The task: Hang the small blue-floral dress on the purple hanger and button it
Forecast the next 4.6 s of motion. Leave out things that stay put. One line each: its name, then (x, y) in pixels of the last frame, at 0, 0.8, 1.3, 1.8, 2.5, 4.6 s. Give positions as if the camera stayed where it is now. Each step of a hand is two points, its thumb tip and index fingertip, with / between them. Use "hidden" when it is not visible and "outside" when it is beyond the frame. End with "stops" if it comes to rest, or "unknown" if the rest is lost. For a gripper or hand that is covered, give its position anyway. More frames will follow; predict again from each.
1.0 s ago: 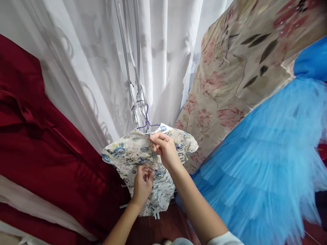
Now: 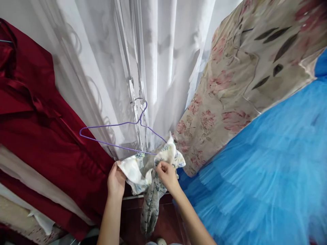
small white blue-floral dress: (151, 180) (175, 190) (145, 172) (140, 168) (143, 159) (135, 174)
purple wire hanger: (134, 135) (134, 135) (134, 135) (141, 131) (142, 126) hidden
left hand: (118, 159)/(120, 163) (161, 187)/(163, 186) (109, 163)/(110, 160) (113, 123)/(114, 123) (104, 111)/(105, 117) unknown
right hand: (155, 168)/(158, 172) (185, 149)/(187, 149) (162, 129)/(156, 123) (162, 131)/(157, 127) (164, 131)/(163, 131) (146, 176)/(147, 175)

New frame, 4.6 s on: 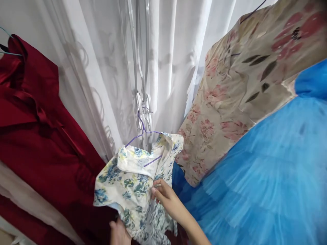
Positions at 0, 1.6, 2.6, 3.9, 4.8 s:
small white blue-floral dress: (141, 187) (147, 179) (159, 195) (138, 173) (148, 203)
purple wire hanger: hidden (133, 140) (133, 140) (133, 140) (121, 168)
right hand: (153, 189)/(153, 187) (145, 150)/(144, 155) (154, 200)/(150, 191) (162, 142)/(156, 138) (173, 163)/(157, 170)

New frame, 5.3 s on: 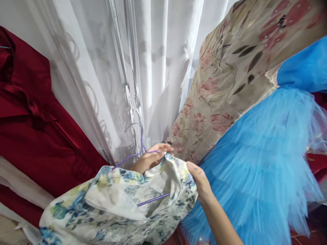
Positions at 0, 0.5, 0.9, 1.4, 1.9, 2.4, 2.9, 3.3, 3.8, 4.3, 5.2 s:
small white blue-floral dress: (125, 211) (133, 182) (134, 174) (133, 176) (145, 169) (140, 165) (134, 163) (159, 163) (162, 200) (169, 194) (130, 171)
purple wire hanger: (143, 167) (135, 135) (135, 132) stops
right hand: (182, 168)/(179, 175) (179, 143)/(175, 145) (162, 168)/(161, 172) (140, 181)/(143, 191) (144, 139)/(144, 148) (139, 139)/(141, 146) (136, 164)/(143, 171) (147, 177)/(146, 163) (161, 177)/(165, 189) (178, 163)/(172, 166) (153, 129)/(152, 132)

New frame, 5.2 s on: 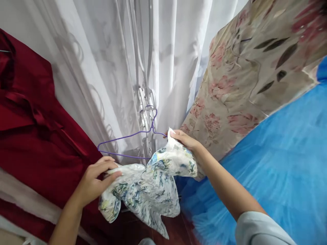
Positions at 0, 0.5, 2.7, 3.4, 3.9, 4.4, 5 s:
small white blue-floral dress: (151, 184) (142, 177) hidden (155, 184) (152, 183) (160, 176) (157, 192)
left hand: (118, 173)/(118, 173) (105, 131)/(108, 128) unknown
right hand: (170, 134)/(167, 137) (171, 140)/(168, 144) (207, 229)/(202, 241) (163, 196)/(170, 208) (155, 209)/(161, 216) (156, 144)/(157, 152) (159, 154)/(161, 165)

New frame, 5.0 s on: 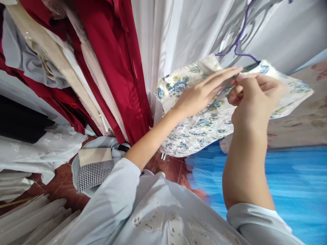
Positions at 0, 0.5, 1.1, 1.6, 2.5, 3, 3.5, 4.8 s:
small white blue-floral dress: (209, 112) (209, 99) (200, 106) (215, 142) (225, 117) (199, 102) (210, 101) (224, 117)
purple wire hanger: (237, 58) (237, 58) (237, 58) (237, 58) (237, 58) (237, 58) (236, 49) (315, 43)
left hand: (215, 83)/(218, 91) (234, 66)/(230, 73) (160, 53)/(159, 59) (206, 119)/(205, 122) (212, 101)/(198, 109) (151, 70)/(154, 72) (194, 52)/(192, 51) (166, 68)/(186, 71)
right hand: (241, 76)/(238, 87) (246, 66)/(232, 83) (202, 110)/(206, 119) (201, 144)/(199, 139) (278, 63)/(277, 68) (267, 64)/(257, 71) (275, 84)/(265, 96) outside

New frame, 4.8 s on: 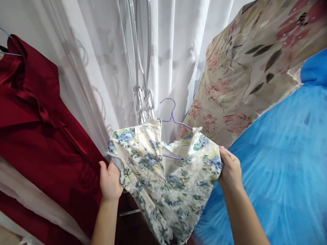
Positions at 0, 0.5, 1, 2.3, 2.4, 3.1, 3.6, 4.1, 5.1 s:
small white blue-floral dress: (166, 182) (150, 176) (143, 181) (157, 166) (156, 167) (155, 172) (163, 208) (178, 187) (156, 170)
purple wire hanger: (171, 135) (153, 134) stops
left hand: (102, 162)/(123, 151) (133, 196)/(131, 192) (127, 197)/(125, 192) (144, 163)/(145, 157) (145, 154)/(147, 148) (111, 161)/(113, 164) (165, 186)/(166, 178) (157, 187)/(155, 194) (124, 137)/(122, 132)
right hand: (215, 149)/(211, 150) (197, 164)/(198, 161) (150, 179)/(151, 183) (157, 144)/(158, 149) (157, 144)/(159, 149) (153, 170)/(159, 175) (161, 189)/(164, 198) (191, 143)/(188, 145) (177, 144)/(171, 142)

